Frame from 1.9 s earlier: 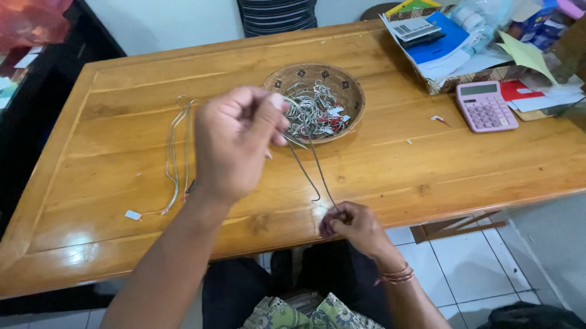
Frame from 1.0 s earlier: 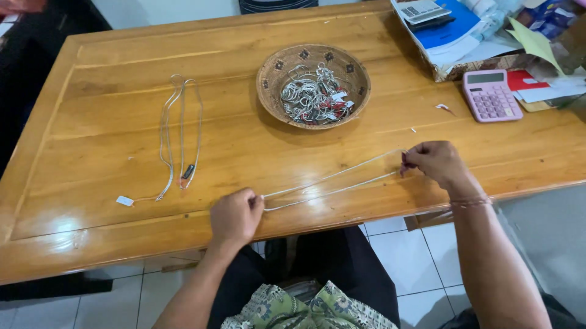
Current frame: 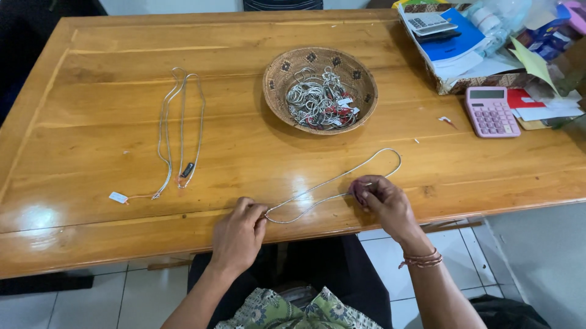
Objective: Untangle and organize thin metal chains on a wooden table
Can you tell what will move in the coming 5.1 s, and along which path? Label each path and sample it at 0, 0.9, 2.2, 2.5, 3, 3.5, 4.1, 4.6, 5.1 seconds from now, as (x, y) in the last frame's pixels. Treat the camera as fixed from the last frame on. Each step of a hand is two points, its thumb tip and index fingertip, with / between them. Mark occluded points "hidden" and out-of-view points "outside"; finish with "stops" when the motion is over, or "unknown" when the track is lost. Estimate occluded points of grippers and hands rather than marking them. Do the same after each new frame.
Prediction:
small purple polishing cloth: (359, 190) (329, 207) (345, 192) (348, 189) (278, 207) (287, 197) (292, 187) (285, 199) (280, 205)
left hand: (264, 223)/(266, 213) (323, 208)/(322, 208) (265, 225)/(266, 212) (274, 227)/(271, 215) (275, 226)/(273, 213) (273, 226)/(273, 212) (276, 223)/(277, 214) (279, 227)/(281, 210) (280, 225)/(277, 219)
right hand: (362, 194)/(356, 182) (339, 212)/(336, 200) (345, 194)/(341, 191) (347, 193)/(349, 186) (281, 207)/(279, 207) (291, 197)/(289, 197) (296, 187)/(292, 186) (290, 199)/(287, 199) (277, 207)/(279, 202)

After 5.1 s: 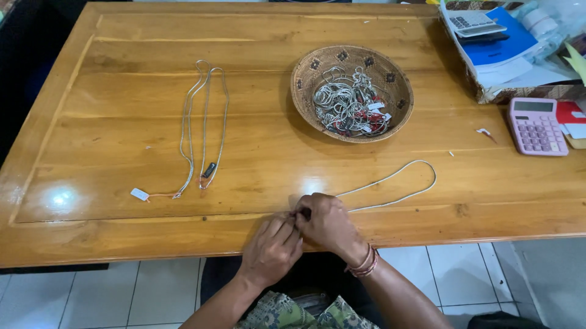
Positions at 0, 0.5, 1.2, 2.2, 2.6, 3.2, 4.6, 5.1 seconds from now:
silver chain with black tag: (366, 187) (367, 186) (345, 197) (356, 195) (363, 193) stops
small purple polishing cloth: (301, 213) (305, 214) (360, 189) (394, 176) (326, 218) (354, 210) (332, 215) (307, 227)
right hand: (299, 215)/(300, 210) (306, 215)/(305, 210) (361, 194)/(353, 190) (391, 178)/(389, 174) (331, 221)/(326, 216) (353, 214)/(351, 209) (333, 218)/(327, 212) (305, 229)/(304, 224)

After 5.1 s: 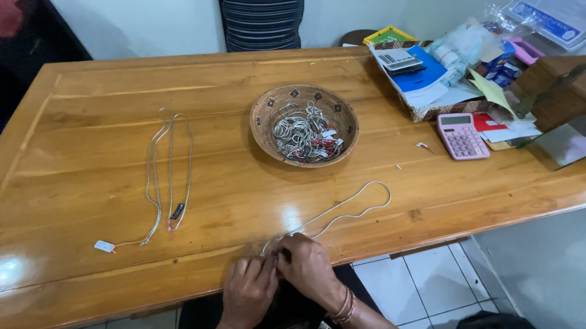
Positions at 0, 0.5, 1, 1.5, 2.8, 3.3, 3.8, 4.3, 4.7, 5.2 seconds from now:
small purple polishing cloth: (282, 253) (278, 257) (283, 254) (304, 239) (285, 253) (293, 248) (300, 245) (298, 246) (286, 257) (296, 246)
left hand: (274, 267)/(272, 251) (273, 271)/(271, 256) (275, 268)/(273, 258) (274, 267)/(272, 259) (275, 269)/(271, 267) (274, 268)/(273, 260) stops
right hand: (280, 256)/(279, 251) (278, 258)/(271, 253) (285, 255)/(282, 252) (307, 241)/(305, 236) (285, 255)/(284, 250) (293, 249)/(289, 249) (299, 249)/(298, 246) (299, 249)/(294, 244) (286, 260)/(280, 253) (295, 248)/(293, 245)

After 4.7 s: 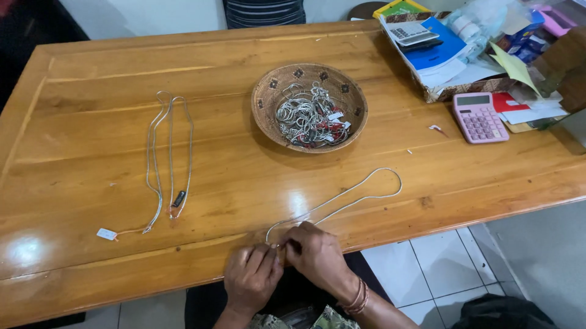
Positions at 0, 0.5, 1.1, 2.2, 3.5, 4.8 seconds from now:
silver chain with black tag: (336, 197) (333, 200) (336, 197) (342, 195) (313, 208) (330, 205)
small purple polishing cloth: (289, 244) (299, 233) (296, 217) (294, 214) (326, 197) (344, 208)
right hand: (289, 247)/(283, 240) (299, 235)/(296, 231) (293, 219)/(292, 216) (294, 213)/(290, 216) (327, 201)/(323, 197) (345, 212)/(343, 210)

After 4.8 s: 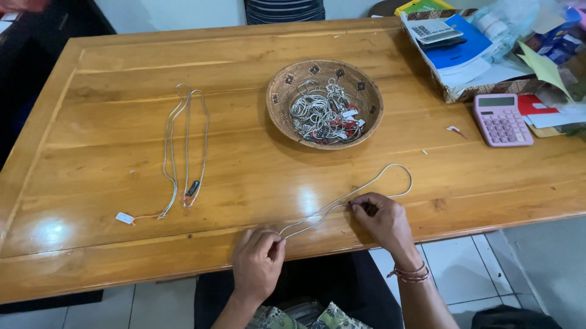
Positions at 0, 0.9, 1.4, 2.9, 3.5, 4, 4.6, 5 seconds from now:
silver chain with black tag: (340, 200) (343, 199) (351, 194) (348, 196) (337, 199) (339, 200) (367, 187) (344, 198)
small purple polishing cloth: (353, 205) (351, 209) (383, 198) (340, 218) (364, 189) (373, 181) (333, 208) (396, 179)
left hand: (282, 238)/(280, 240) (297, 233)/(298, 228) (290, 237)/(299, 227) (324, 217)/(324, 219) (323, 218)/(317, 225) (323, 218)/(319, 222) (323, 217)/(323, 217) (318, 221)/(323, 217)
right hand: (355, 208)/(352, 206) (350, 212)/(345, 207) (382, 201)/(381, 197) (341, 221)/(336, 216) (362, 191)/(360, 188) (376, 184)/(370, 180) (335, 210)/(332, 207) (396, 182)/(394, 181)

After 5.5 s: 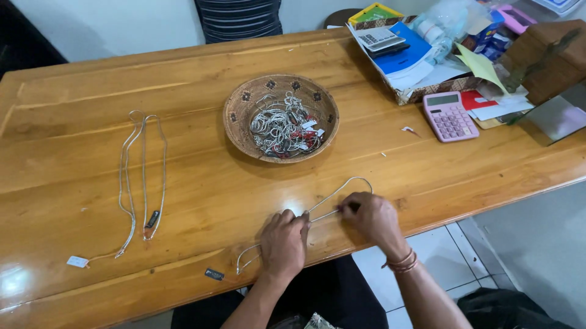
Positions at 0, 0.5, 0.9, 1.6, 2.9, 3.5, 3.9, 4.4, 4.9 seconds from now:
silver chain with black tag: (317, 205) (317, 206) (314, 209) (319, 207) (321, 206) (316, 202) (309, 212) (310, 212) (302, 213)
small purple polishing cloth: (346, 207) (354, 201) (338, 214) (354, 203) (360, 179) (366, 191) (329, 197) (343, 184) (335, 201)
left hand: (309, 223)/(305, 226) (304, 226)/(309, 215) (302, 230)/(300, 232) (310, 228)/(313, 212) (314, 226)/(311, 213) (301, 215)/(298, 216) (296, 224)/(293, 226) (295, 224)/(290, 225) (275, 226)/(272, 225)
right hand: (346, 209)/(340, 207) (350, 201)/(353, 202) (339, 215)/(335, 212) (352, 203)/(351, 201) (362, 180)/(360, 179) (365, 194)/(363, 191) (329, 199)/(326, 195) (344, 183)/(346, 184) (333, 205)/(331, 202)

